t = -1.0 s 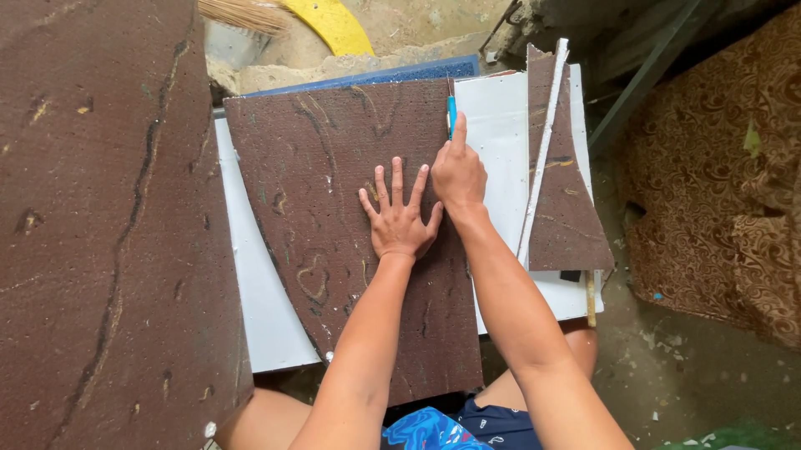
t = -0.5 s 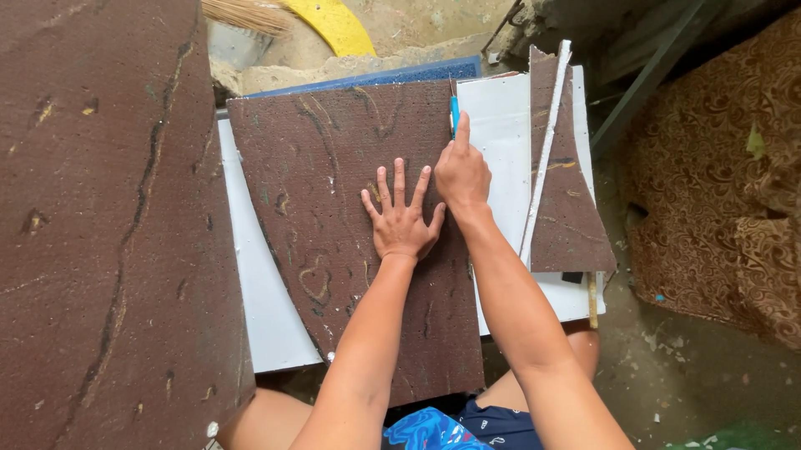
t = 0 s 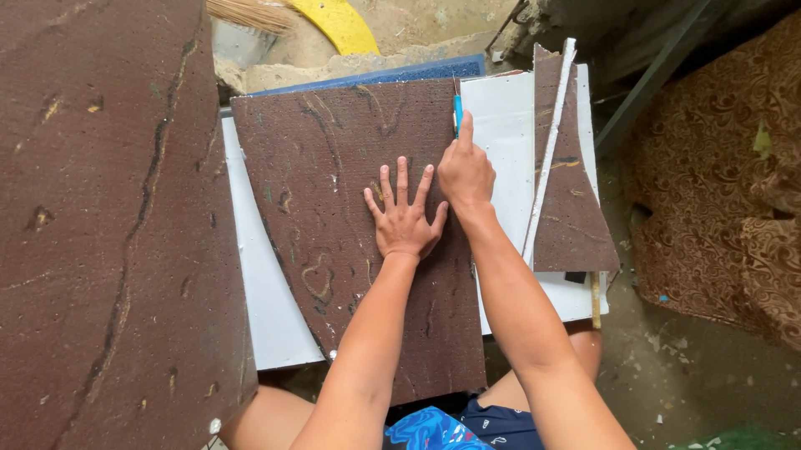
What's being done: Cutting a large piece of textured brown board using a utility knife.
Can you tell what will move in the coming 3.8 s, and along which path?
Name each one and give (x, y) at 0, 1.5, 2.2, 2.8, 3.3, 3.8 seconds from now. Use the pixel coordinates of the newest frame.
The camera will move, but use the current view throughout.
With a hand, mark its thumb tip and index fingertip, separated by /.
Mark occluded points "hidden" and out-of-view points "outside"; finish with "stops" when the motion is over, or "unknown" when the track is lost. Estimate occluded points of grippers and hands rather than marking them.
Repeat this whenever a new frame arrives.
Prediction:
blue utility knife: (458, 111) (459, 119) (459, 130) (460, 136) (460, 143) (462, 153)
right hand: (455, 145)/(467, 113) (456, 151)/(466, 122) (458, 163)/(468, 135) (459, 170)/(469, 142) (458, 175)/(470, 148) (459, 186)/(471, 158)

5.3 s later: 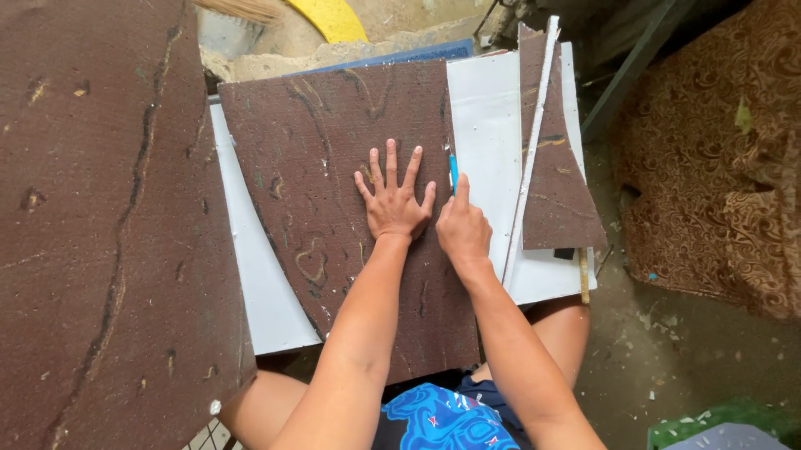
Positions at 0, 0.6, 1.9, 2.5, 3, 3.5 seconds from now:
blue utility knife: (453, 170) (453, 170) (455, 188) (458, 200) (459, 208) (461, 218)
right hand: (452, 201)/(461, 176) (452, 202)/(460, 177) (454, 218)/(463, 193) (456, 230)/(465, 205) (459, 239)/(466, 214) (459, 248)/(465, 222)

